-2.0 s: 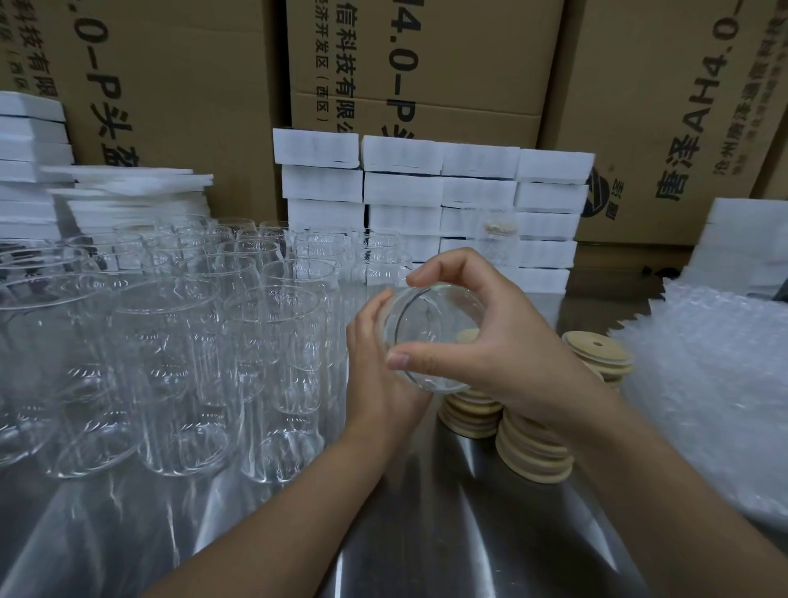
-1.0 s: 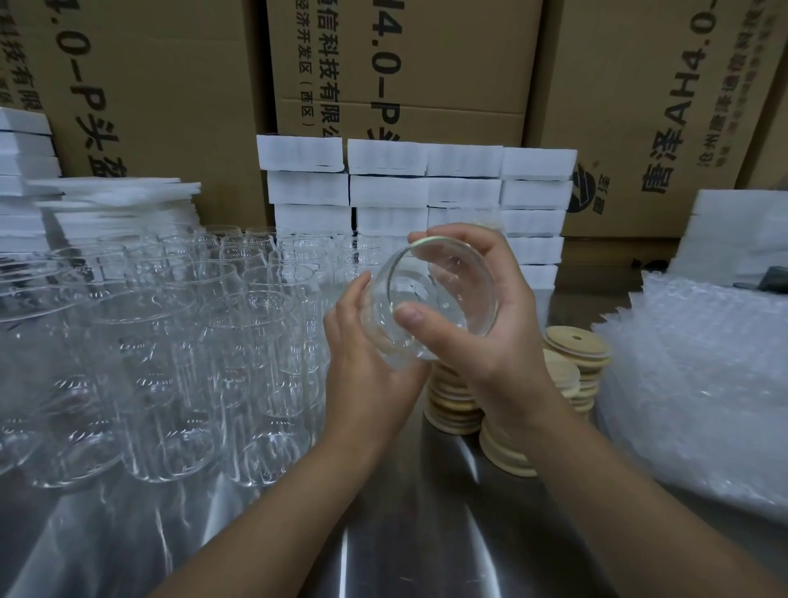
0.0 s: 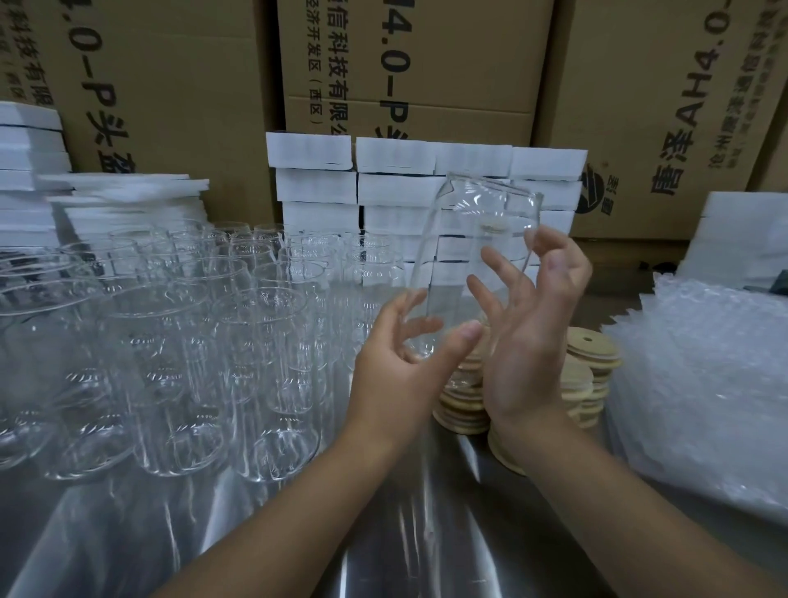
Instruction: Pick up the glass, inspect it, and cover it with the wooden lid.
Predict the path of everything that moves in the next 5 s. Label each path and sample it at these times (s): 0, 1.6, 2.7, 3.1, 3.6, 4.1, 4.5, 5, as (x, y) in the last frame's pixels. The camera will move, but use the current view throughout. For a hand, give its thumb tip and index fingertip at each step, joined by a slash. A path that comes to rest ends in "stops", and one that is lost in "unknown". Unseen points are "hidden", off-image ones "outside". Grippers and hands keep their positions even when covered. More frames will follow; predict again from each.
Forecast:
clear glass tumbler: (468, 271) (450, 298) (458, 298) (457, 298) (447, 296) (444, 288) (449, 277) (460, 265)
left hand: (473, 334)/(432, 285) (396, 266)/(444, 309) (401, 281)/(461, 324) (398, 281)/(459, 325) (387, 280)/(459, 328) (390, 281)/(438, 314) (396, 284)/(450, 297) (448, 323)/(434, 265)
right hand: (545, 255)/(528, 226) (407, 318)/(463, 239) (467, 269)/(492, 243) (496, 263)/(485, 241) (452, 283)/(466, 242) (415, 302)/(444, 259) (424, 300)/(405, 277) (463, 270)/(526, 220)

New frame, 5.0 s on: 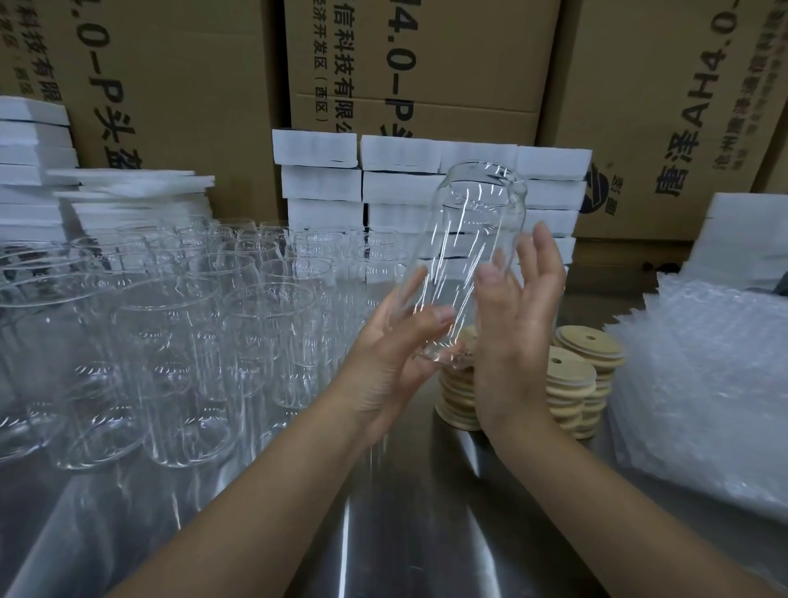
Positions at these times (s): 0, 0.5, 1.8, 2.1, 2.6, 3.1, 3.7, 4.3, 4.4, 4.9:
clear glass tumbler: (467, 263) (504, 262) (503, 251) (520, 248) (501, 259) (498, 260) (498, 269) (420, 301) (413, 302) (402, 302)
left hand: (455, 319)/(440, 262) (498, 356)/(447, 287) (416, 281)/(473, 304) (494, 335)/(456, 289) (442, 282)/(462, 317) (405, 281)/(449, 305) (436, 278)/(444, 299) (463, 326)/(394, 253) (455, 321)/(386, 252) (448, 313)/(376, 251)
right hand: (470, 267)/(532, 219) (501, 256)/(563, 229) (480, 270)/(532, 222) (494, 256)/(547, 226) (477, 265)/(518, 237) (470, 268)/(528, 233) (509, 239)/(532, 218) (461, 294)/(466, 296) (451, 321)/(462, 307) (449, 350)/(454, 300)

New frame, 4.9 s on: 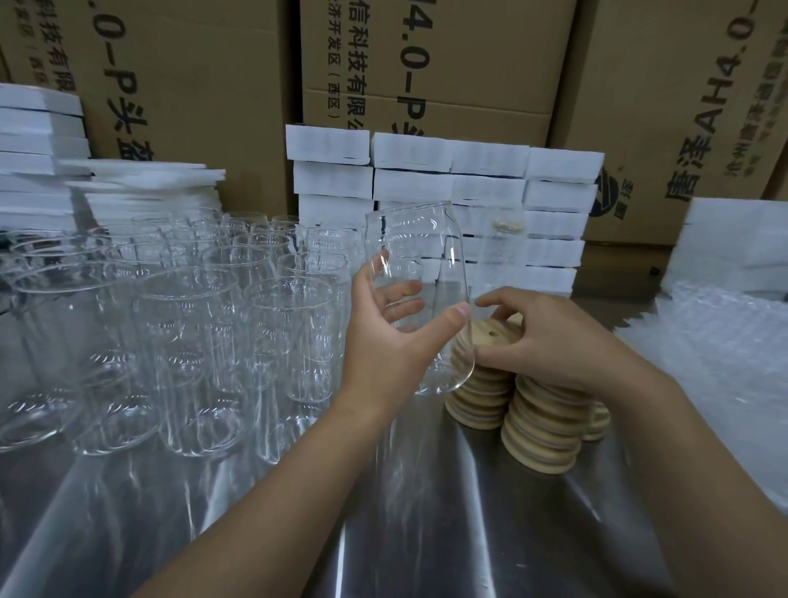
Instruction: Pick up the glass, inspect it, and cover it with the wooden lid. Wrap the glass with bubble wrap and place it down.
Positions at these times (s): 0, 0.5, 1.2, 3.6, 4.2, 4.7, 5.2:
clear glass tumbler: (420, 298) (450, 316) (480, 348) (437, 350) (422, 335) (416, 325) (409, 318)
round wooden lid: (489, 333) (553, 226) (509, 245) (436, 258) (417, 244) (395, 224) (392, 210)
bubble wrap pouch: hidden hidden hidden (715, 269) (524, 407) (494, 399) (508, 400)
left hand: (466, 311)/(394, 247) (492, 337)/(432, 253) (521, 378)/(477, 288) (485, 373)/(415, 287) (473, 357)/(391, 271) (464, 340)/(385, 257) (459, 336)/(386, 253)
right hand: (463, 348)/(468, 299) (554, 213)/(572, 205) (515, 250)/(507, 242) (747, 247)/(732, 248) (441, 502)/(446, 438) (441, 411)/(455, 446) (504, 372)/(505, 375)

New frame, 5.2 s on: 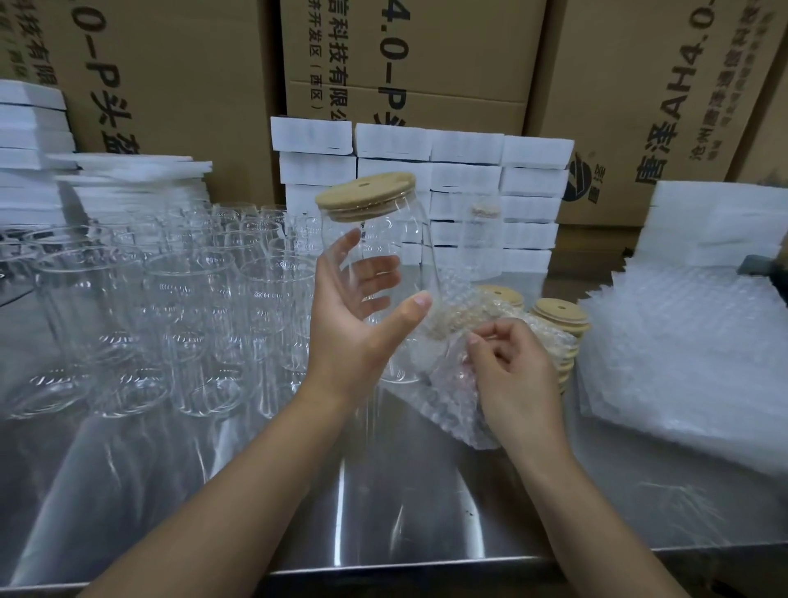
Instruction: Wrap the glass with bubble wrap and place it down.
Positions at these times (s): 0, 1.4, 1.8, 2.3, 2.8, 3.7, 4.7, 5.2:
clear glass tumbler: (384, 286) (462, 335) (528, 308) (506, 312) (498, 294) (413, 281) (467, 325) (422, 319)
round wooden lid: (366, 194) (494, 253) (610, 251) (565, 248) (543, 233) (404, 185) (485, 230) (405, 227)
bubble wrap pouch: (474, 358) (463, 375) (482, 351) (475, 354) (468, 334) (435, 383) (453, 379) (423, 337)
left hand: (425, 297)/(364, 232) (436, 304)/(441, 263) (423, 290)/(420, 312) (399, 304)/(421, 276) (477, 381)/(438, 258) (426, 300)/(373, 224) (477, 387)/(449, 258) (434, 317)/(411, 262)
right hand: (471, 334)/(471, 336) (417, 368)/(455, 320) (474, 325)/(512, 296) (457, 342)/(495, 301) (511, 306)/(482, 298) (409, 384)/(492, 266) (485, 327)/(486, 276) (465, 351)/(473, 285)

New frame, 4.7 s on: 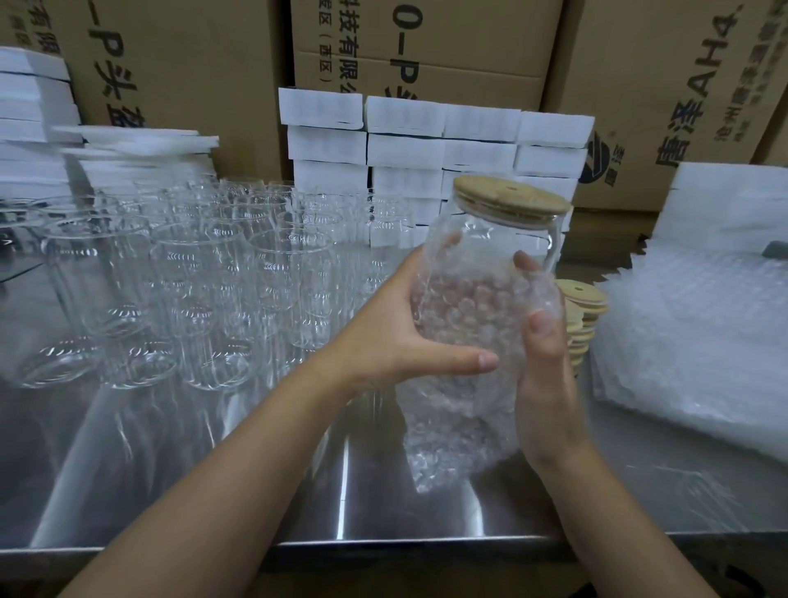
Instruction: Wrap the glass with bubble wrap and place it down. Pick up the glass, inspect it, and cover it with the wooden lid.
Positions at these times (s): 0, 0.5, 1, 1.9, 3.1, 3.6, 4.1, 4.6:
clear glass tumbler: (484, 302) (437, 296) (434, 353) (524, 160) (496, 227) stops
round wooden lid: (510, 199) (423, 196) (439, 264) (541, 106) (503, 194) stops
bubble wrap pouch: (468, 358) (436, 314) (437, 328) (518, 153) (497, 219) stops
clear glass tumbler: (293, 312) (293, 312) (293, 312) (293, 312) (293, 312) (293, 312) (363, 232) (476, 224)
left hand: (494, 365)/(467, 232) (451, 291)/(426, 236) (465, 280)/(413, 194) (431, 293)/(442, 277) (431, 308)/(441, 286) unknown
right hand: (507, 302)/(504, 252) (483, 328)/(490, 262) (409, 377)/(462, 274) (509, 144)/(586, 75) (475, 152)/(519, 126) (295, 283)/(306, 237) (384, 232)/(447, 201) (467, 242)/(539, 218)

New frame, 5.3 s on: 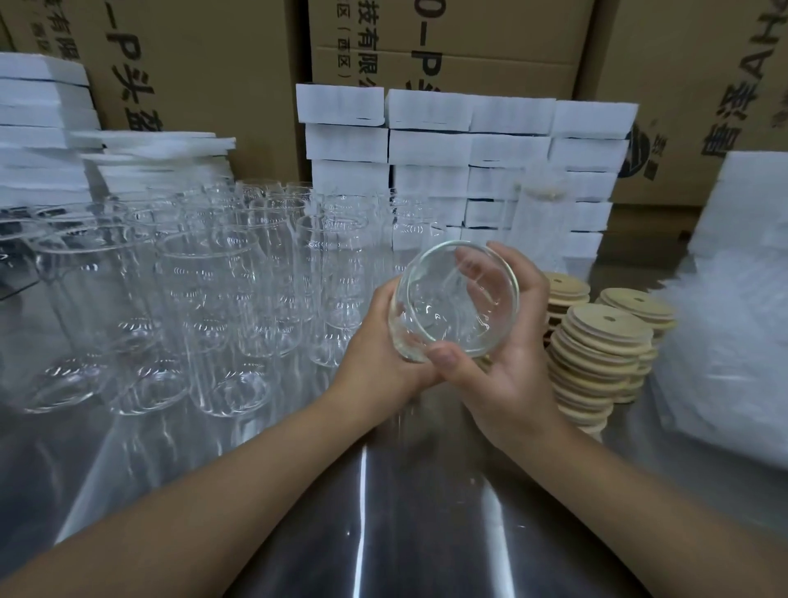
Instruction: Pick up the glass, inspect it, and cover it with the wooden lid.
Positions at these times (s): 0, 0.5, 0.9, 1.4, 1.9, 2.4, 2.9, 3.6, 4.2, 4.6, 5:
clear glass tumbler: (451, 302) (439, 305) (435, 305) (440, 304) (444, 309) (451, 323) (455, 327) (456, 332) (448, 334) (457, 303) (469, 286)
left hand: (464, 369)/(429, 283) (460, 370)/(423, 280) (447, 376)/(418, 282) (464, 382)/(425, 286) (458, 383)/(427, 280) (449, 379)/(438, 278) (450, 386)/(442, 291) (450, 394)/(446, 294) (446, 386)/(436, 299) (460, 392)/(438, 309) (465, 360)/(450, 291)
right hand: (431, 331)/(479, 247) (441, 323)/(470, 244) (462, 313)/(470, 241) (477, 302)/(471, 242) (497, 297)/(476, 247) (506, 282)/(459, 265) (482, 280)/(460, 276) (455, 286)/(451, 284) (436, 378)/(426, 278) (457, 324)/(457, 239) (480, 268)/(523, 198)

